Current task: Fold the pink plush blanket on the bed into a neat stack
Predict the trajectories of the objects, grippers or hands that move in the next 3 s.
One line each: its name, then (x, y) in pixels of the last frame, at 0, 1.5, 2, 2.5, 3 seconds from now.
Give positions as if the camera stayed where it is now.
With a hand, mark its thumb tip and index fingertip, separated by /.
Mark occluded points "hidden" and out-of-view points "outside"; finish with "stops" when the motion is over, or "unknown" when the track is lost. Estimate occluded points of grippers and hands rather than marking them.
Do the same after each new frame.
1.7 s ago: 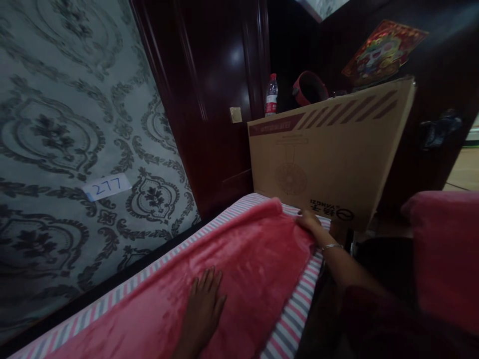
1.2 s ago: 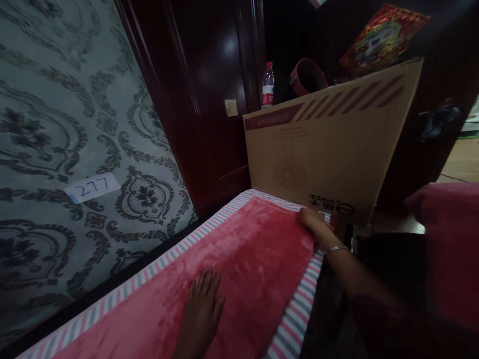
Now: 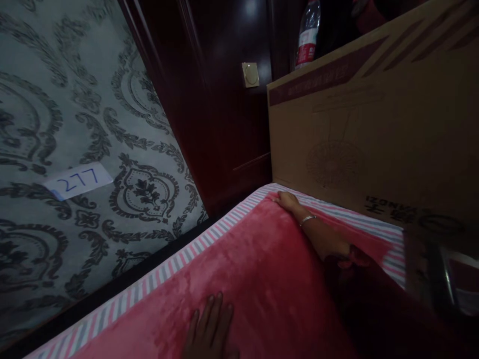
pink plush blanket: (236, 289) (227, 304) (232, 306) (222, 319) (231, 298)
right hand: (272, 199)/(275, 198) (347, 214)/(342, 214) (336, 214)/(329, 213) (271, 199)/(271, 195) (271, 193)/(273, 191)

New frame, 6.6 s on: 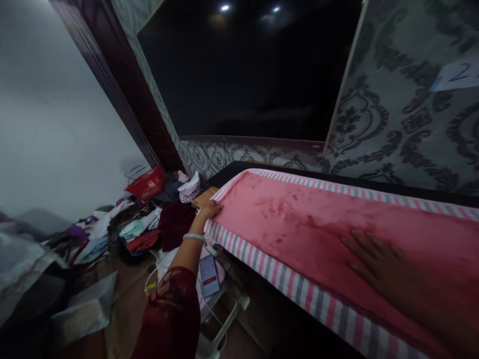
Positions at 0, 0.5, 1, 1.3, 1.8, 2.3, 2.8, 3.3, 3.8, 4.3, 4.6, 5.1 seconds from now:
pink plush blanket: (352, 234) (410, 255) outside outside outside outside outside outside outside outside outside outside
right hand: (351, 263)/(342, 238) (343, 259)/(338, 236) (366, 221)/(365, 212) (350, 203)/(357, 193) (385, 199)/(384, 202) (383, 200)/(383, 201) (389, 200)/(389, 202) (364, 200)/(366, 185) (360, 210)/(361, 200) (391, 217)/(390, 201) (378, 213)/(388, 197) (343, 238)/(351, 217)

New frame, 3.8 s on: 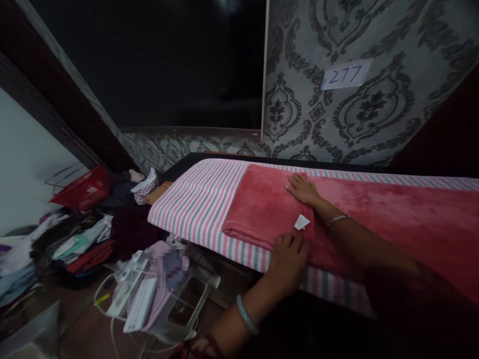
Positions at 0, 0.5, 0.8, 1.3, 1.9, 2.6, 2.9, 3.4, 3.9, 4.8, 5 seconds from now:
pink plush blanket: (356, 219) (367, 225) (375, 228) (374, 232) (355, 221) (326, 213) (316, 207) (292, 208) (281, 205) (320, 217) (321, 214)
left hand: (306, 256)/(309, 243) (306, 252)/(309, 241) (291, 238)/(293, 223) (260, 223)/(253, 205) (259, 224)/(253, 205) (235, 220)/(231, 217) (233, 208)/(231, 212) (192, 207)/(188, 205) (229, 220)/(223, 201) (227, 215)/(221, 199) (240, 215)/(236, 199)
right hand: (285, 186)/(287, 178) (302, 188)/(302, 177) (293, 186)/(299, 173) (273, 209)/(279, 193) (280, 185)/(284, 176) (265, 177)/(264, 173) (271, 159)/(271, 157) (238, 171)/(237, 166) (217, 179)/(218, 172) (260, 174)/(263, 165) (253, 186)/(253, 174)

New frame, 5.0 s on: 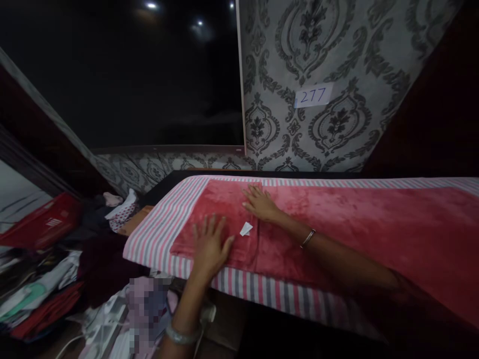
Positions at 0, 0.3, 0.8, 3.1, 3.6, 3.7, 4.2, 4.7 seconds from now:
pink plush blanket: (314, 229) (325, 234) (299, 229) (285, 223) (283, 231) (283, 230) (282, 225) (286, 228)
left hand: (232, 239)/(227, 221) (255, 254)/(256, 233) (250, 246)/(251, 229) (307, 259)/(305, 239) (316, 227)/(318, 226) (317, 224)/(316, 224) (328, 185)/(322, 189) (323, 161)/(319, 164)
right hand: (243, 205)/(242, 191) (246, 216)/(245, 202) (336, 224)/(333, 207) outside (371, 255)/(347, 232) (365, 270)/(343, 241) (384, 286)/(356, 259) (402, 286)/(382, 254)

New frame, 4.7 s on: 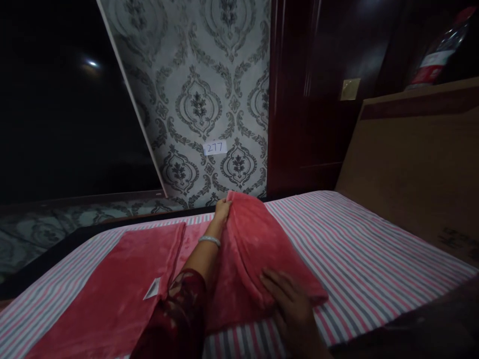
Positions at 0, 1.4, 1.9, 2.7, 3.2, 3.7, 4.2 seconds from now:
pink plush blanket: (198, 274) (186, 268) (182, 272) (185, 269) (189, 263) (186, 277) (184, 280)
left hand: (232, 199)/(232, 201) (214, 217)/(209, 214) (244, 282)/(242, 259) (239, 259)/(241, 253) (262, 222)/(255, 212) (264, 223)/(256, 213) (227, 226)/(217, 220)
right hand: (276, 301)/(256, 277) (213, 332)/(207, 317) (277, 303)/(270, 276) (257, 287)/(251, 267) (253, 293)/(247, 265) (256, 293)/(249, 268) (257, 294)/(249, 270)

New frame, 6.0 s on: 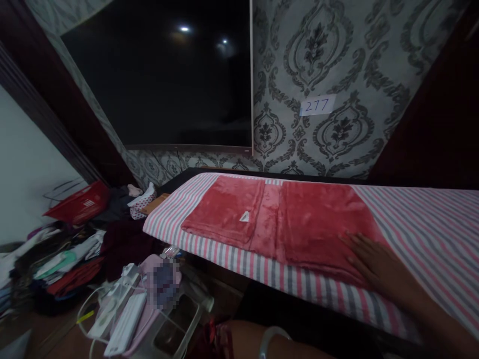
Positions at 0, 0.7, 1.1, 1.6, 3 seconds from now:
pink plush blanket: (273, 219) (273, 219) (273, 219) (275, 223) (280, 226)
right hand: (347, 259)/(338, 237) (349, 259)/(339, 238) (341, 229)/(334, 217) (265, 190)/(261, 183) (242, 198)/(242, 188)

